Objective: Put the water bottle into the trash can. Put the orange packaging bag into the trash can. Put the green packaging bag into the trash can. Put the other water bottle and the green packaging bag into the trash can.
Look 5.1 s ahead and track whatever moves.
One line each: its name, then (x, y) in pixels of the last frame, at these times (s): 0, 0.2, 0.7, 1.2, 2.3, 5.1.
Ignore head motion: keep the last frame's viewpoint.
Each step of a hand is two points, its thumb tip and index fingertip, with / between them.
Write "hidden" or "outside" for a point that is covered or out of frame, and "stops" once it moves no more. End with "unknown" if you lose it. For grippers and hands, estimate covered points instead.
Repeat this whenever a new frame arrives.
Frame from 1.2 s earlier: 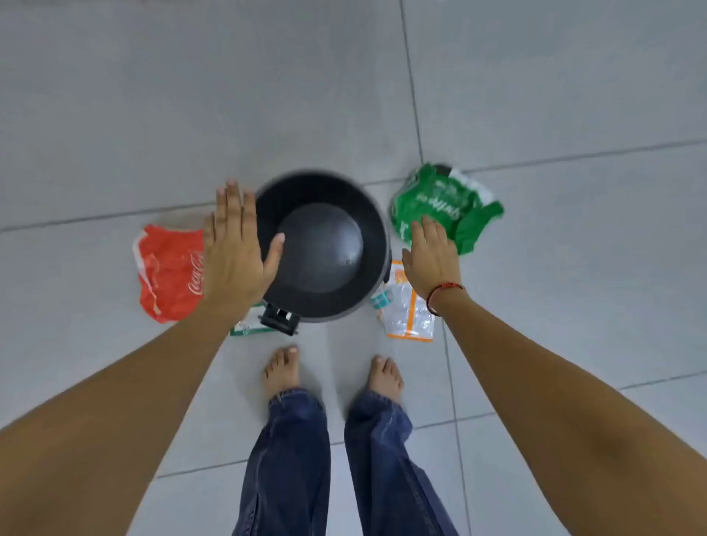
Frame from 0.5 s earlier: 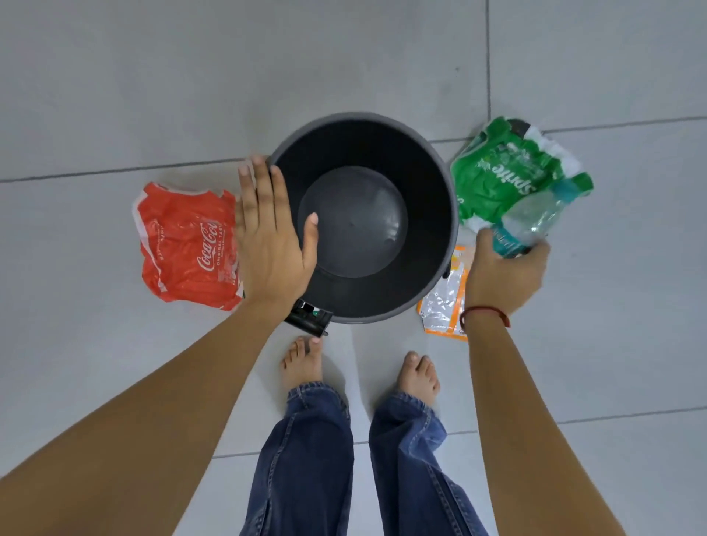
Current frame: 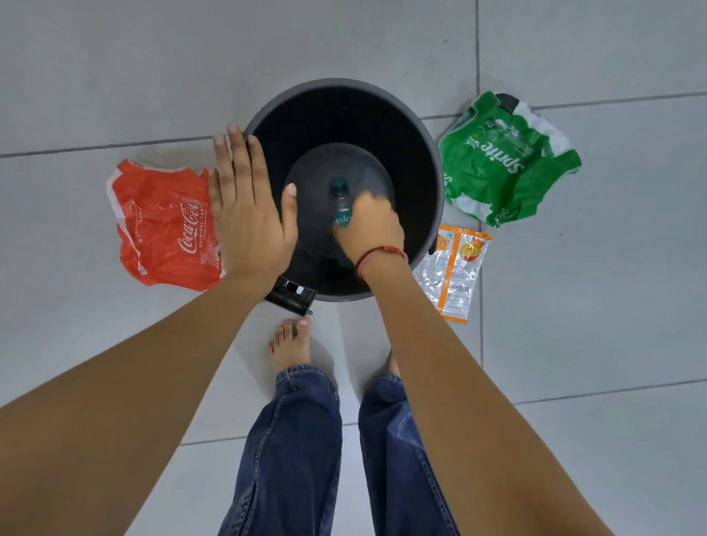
orange and white snack packet: (451, 272) (451, 272) (444, 275) (436, 141) (340, 205) hidden
green Sprite packaging bag: (504, 160) (504, 160) (504, 160) (504, 160) (493, 185) (347, 245)
left hand: (285, 180)/(242, 135) (289, 181)/(244, 136) (289, 180)/(245, 136) (283, 182)/(244, 136) (277, 188)/(243, 134) (226, 247)/(212, 228)
right hand: (335, 217)/(359, 200) (463, 163)/(461, 162) (432, 260)/(465, 265) (403, 227)/(413, 229) (441, 216)/(462, 186) (397, 163)/(441, 116)

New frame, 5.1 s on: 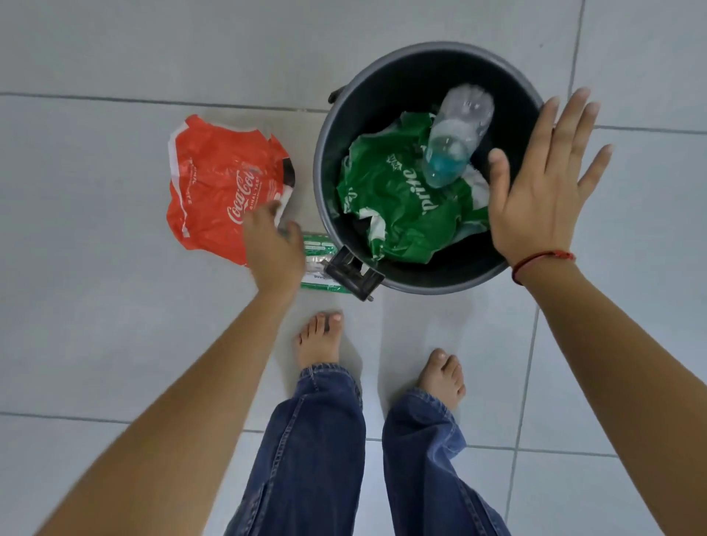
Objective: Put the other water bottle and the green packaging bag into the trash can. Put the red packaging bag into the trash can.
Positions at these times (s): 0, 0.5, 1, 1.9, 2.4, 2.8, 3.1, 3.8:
green Origami packaging bag: (318, 263) (319, 298) (385, 129) (442, 146) stops
red Coca-Cola packaging bag: (226, 188) (226, 188) (226, 188) (215, 200) (281, 155) (365, 135) (366, 154) (389, 203)
left hand: (283, 217)/(271, 196) (334, 323)/(326, 305) (424, 193)/(397, 127) (238, 256)/(231, 246) (348, 330)/(346, 306) (435, 143)/(452, 167) (450, 261)/(424, 250) (438, 235)/(406, 162)
right hand: (501, 146)/(563, 99) (503, 146)/(563, 101) (504, 146)/(561, 103) (507, 144)/(567, 101) (505, 145)/(561, 101) (529, 160)/(561, 104) (530, 155)/(559, 104) (509, 144)/(556, 103)

